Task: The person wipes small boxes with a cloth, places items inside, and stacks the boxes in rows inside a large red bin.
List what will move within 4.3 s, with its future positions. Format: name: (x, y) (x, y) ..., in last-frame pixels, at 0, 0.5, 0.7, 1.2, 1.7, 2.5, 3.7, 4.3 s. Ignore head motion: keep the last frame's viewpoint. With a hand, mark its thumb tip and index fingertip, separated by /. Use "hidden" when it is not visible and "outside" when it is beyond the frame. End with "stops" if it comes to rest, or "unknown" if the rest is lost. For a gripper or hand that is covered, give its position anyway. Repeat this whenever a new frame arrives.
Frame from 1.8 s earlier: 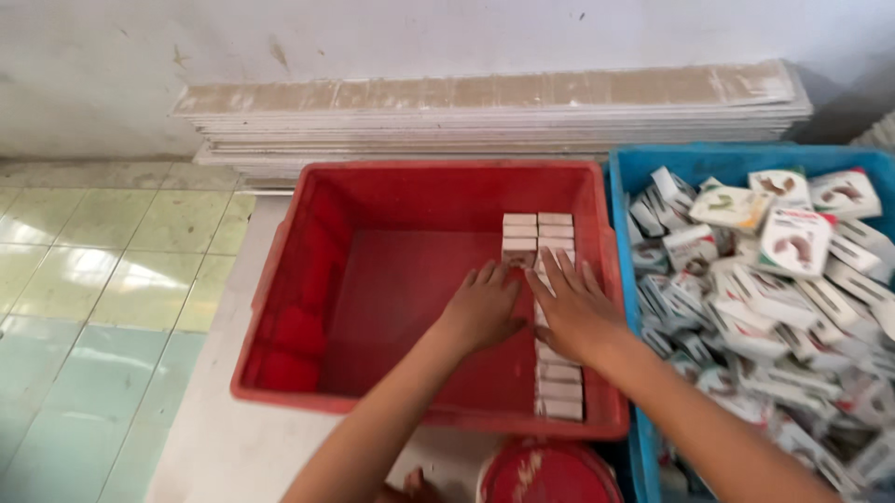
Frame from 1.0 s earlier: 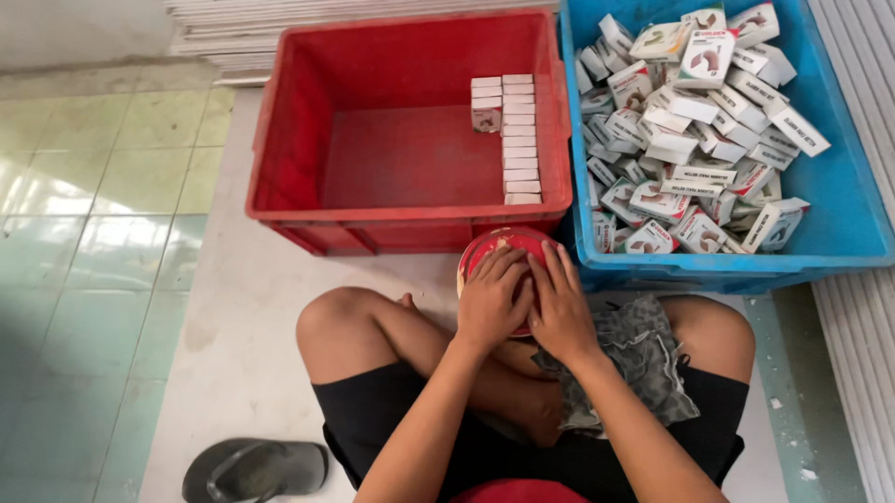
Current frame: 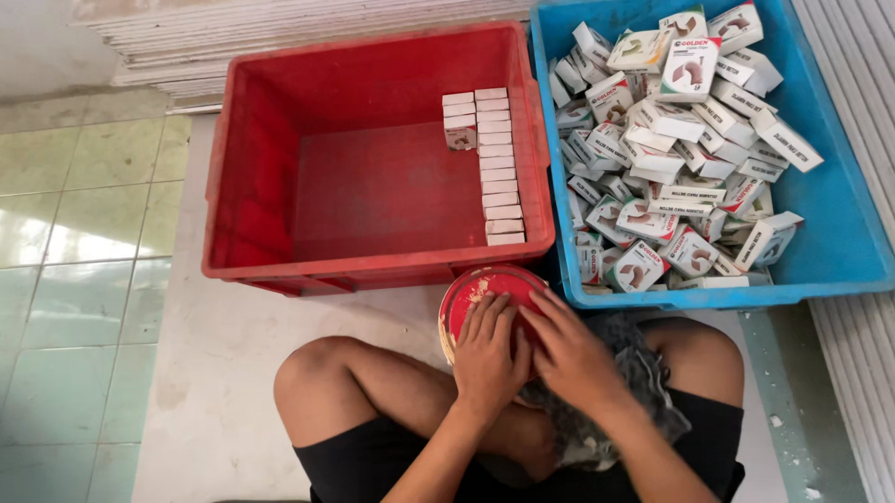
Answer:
grey patterned cloth: (622, 391) (622, 391) (622, 391) (622, 391) (622, 391) (622, 391) (617, 360) (537, 341)
small white Golden box: (636, 265) (628, 261) (625, 260) (618, 256) (656, 236) (504, 337) (503, 339) (496, 338)
left hand: (521, 331)/(516, 309) (574, 303)/(576, 281) (626, 269)/(628, 260) (621, 241)/(619, 216) (644, 267)/(650, 196) (504, 388)/(491, 300) stops
right hand: (535, 343)/(519, 306) (597, 266)/(598, 247) (602, 263)/(603, 260) (628, 231)/(622, 214) (657, 196)/(649, 205) (505, 378)/(512, 294) (616, 355)/(628, 326) (516, 310)/(519, 285)

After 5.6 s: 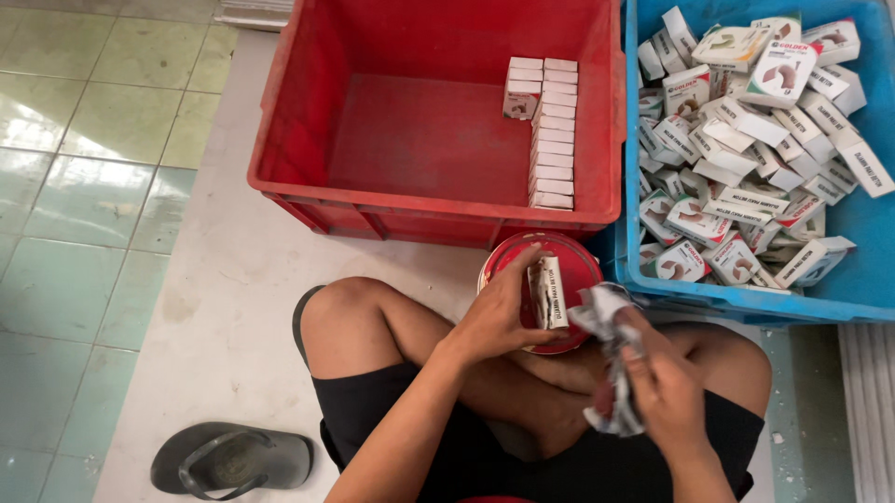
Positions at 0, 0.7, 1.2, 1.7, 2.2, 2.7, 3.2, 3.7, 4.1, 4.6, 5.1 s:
grey patterned cloth: (610, 356) (566, 307) (640, 353) (595, 320) (601, 321) (565, 313) (597, 309) (593, 332) (586, 305) (610, 318) (604, 369)
small white Golden box: (547, 293) (544, 297) (556, 298) (546, 302) (538, 295) (541, 285) (555, 299) (557, 282) (561, 288) (566, 295) (554, 313)
left hand: (562, 338)/(539, 248) (552, 338)/(535, 243) (549, 350)/(543, 250) (542, 336)/(537, 261) (561, 331)/(524, 250) (552, 328)/(523, 234) (538, 305)/(541, 267) (556, 295)/(548, 263) (538, 305)/(545, 284) (541, 306)/(558, 293) (548, 359)/(537, 262)
right hand: (627, 353)/(625, 325) (567, 280)/(559, 267) (658, 332)/(652, 326) (562, 309)/(554, 280) (614, 298)/(606, 296) (554, 294)/(552, 269) (597, 288)/(592, 292) (613, 319)/(615, 289) (559, 315)/(542, 285) (624, 310)/(612, 277) (600, 342)/(591, 311)

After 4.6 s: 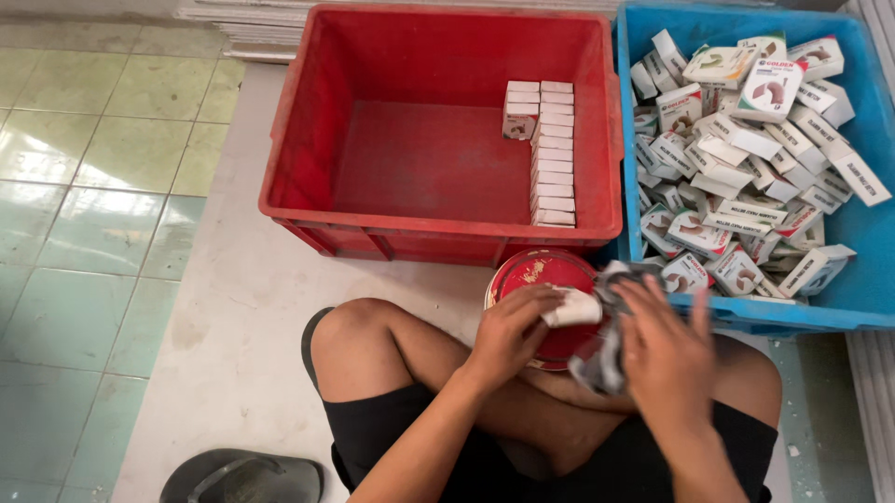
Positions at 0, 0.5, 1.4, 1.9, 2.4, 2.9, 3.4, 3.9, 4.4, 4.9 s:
grey patterned cloth: (615, 328) (610, 384) (603, 348) (580, 343) (645, 398) (652, 404) stops
small white Golden box: (571, 307) (560, 325) (567, 313) (565, 312) (552, 308) (557, 319) (553, 285) (555, 292) stops
left hand: (546, 318)/(563, 306) (555, 372)/(540, 275) (561, 329)/(558, 281) (556, 332)/(563, 289) (551, 311)/(549, 292) (563, 325)/(554, 296) (540, 295)/(526, 252) (538, 295)/(535, 252) (548, 313)/(537, 253) (551, 314)/(540, 249)
right hand: (629, 321)/(615, 288) (607, 353)/(596, 322) (631, 324)/(628, 302) (608, 324)/(591, 289) (659, 381)/(635, 333) (584, 339)/(593, 296) (575, 304)/(578, 281) (574, 317)/(578, 297) stops

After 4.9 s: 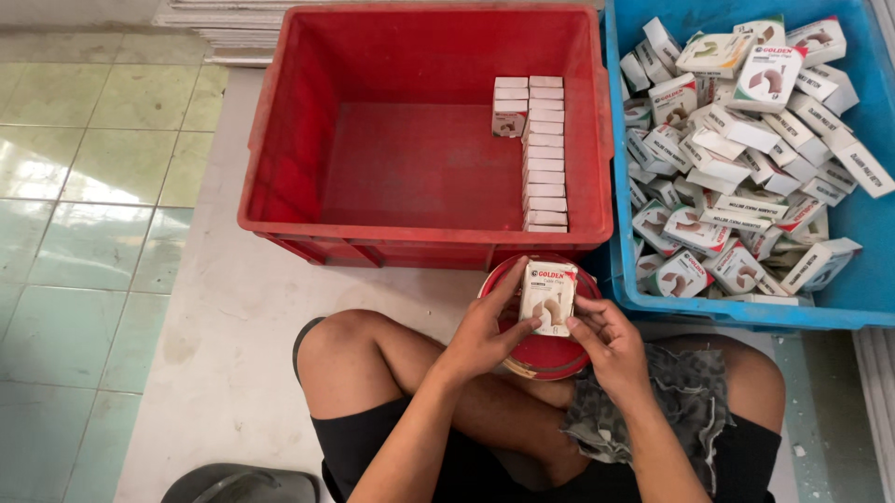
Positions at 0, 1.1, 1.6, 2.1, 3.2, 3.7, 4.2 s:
small white Golden box: (548, 298) (549, 297) (546, 295) (532, 114) (511, 122) (518, 121) hidden
left hand: (539, 325)/(526, 257) (537, 313)/(528, 260) (534, 308)/(524, 251) (511, 130)/(510, 91) (495, 133)/(495, 106) (497, 148)/(511, 110) (496, 152)/(499, 116)
right hand: (572, 321)/(576, 301) (568, 322)/(572, 300) (570, 316)/(575, 293) (556, 142)/(550, 89) (524, 172)/(524, 130) (523, 169)/(525, 126) (503, 142)/(501, 101)

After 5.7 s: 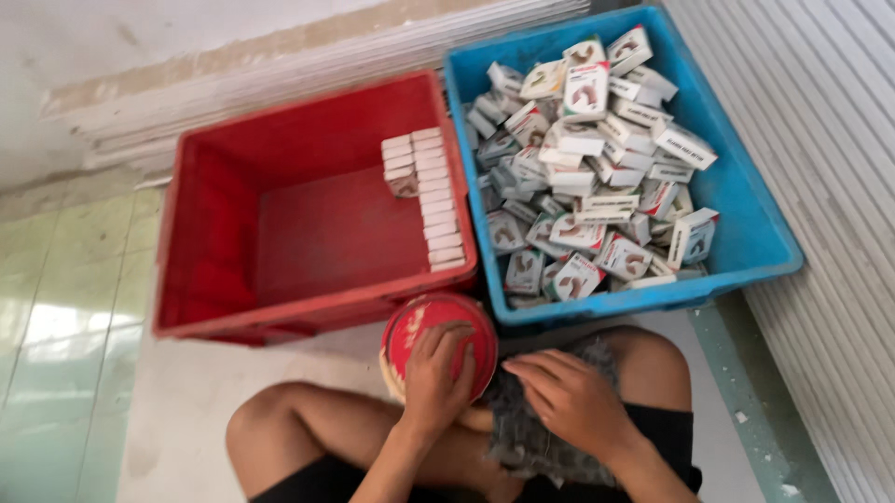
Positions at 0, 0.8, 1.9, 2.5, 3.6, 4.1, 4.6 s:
grey patterned cloth: (545, 426) (545, 426) (545, 426) (545, 426) (482, 373) (473, 361) (462, 396)
small white Golden box: (578, 233) (595, 247) (456, 336) (430, 354) (439, 342) (437, 352) (441, 349)
left hand: (467, 349)/(473, 332) (585, 280)/(560, 233) (459, 388)/(432, 334) (459, 412)/(411, 316) (445, 398)/(419, 318) stops
right hand: (526, 381)/(502, 365) (577, 302)/(594, 249) (462, 402)/(466, 316) (498, 394)/(570, 352) (475, 403)/(442, 364) (455, 314)/(446, 290) (441, 412)/(422, 382)

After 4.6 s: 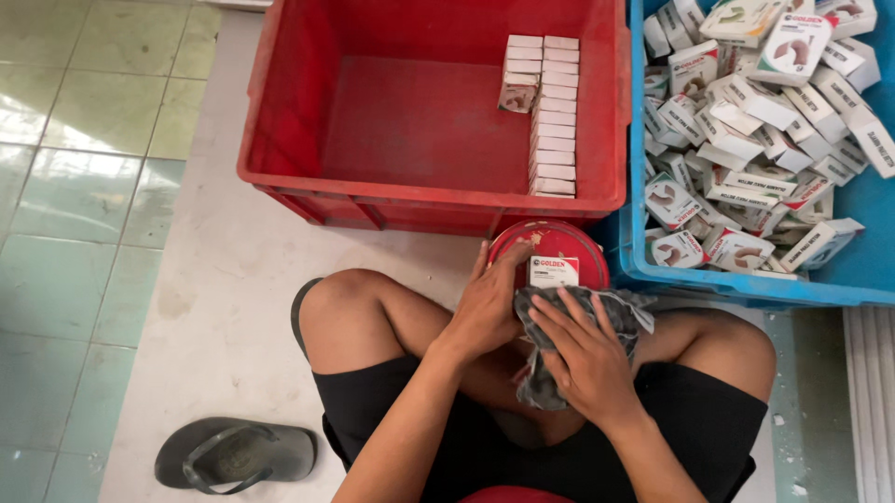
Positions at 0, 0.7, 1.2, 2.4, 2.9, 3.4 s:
grey patterned cloth: (576, 335) (627, 331) (558, 319) (574, 329) (580, 327) (559, 343)
small white Golden box: (554, 282) (544, 284) (532, 289) (543, 267) (557, 265) (549, 272)
left hand: (531, 328)/(527, 245) (567, 327)/(532, 238) (549, 322)/(532, 245) (540, 315)/(534, 241) (530, 306)/(529, 242) (555, 329)/(530, 259)
right hand: (541, 344)/(527, 309) (634, 301)/(635, 280) (557, 286)/(546, 253) (560, 282)/(552, 249) (536, 330)/(519, 304) (579, 278)/(562, 257)

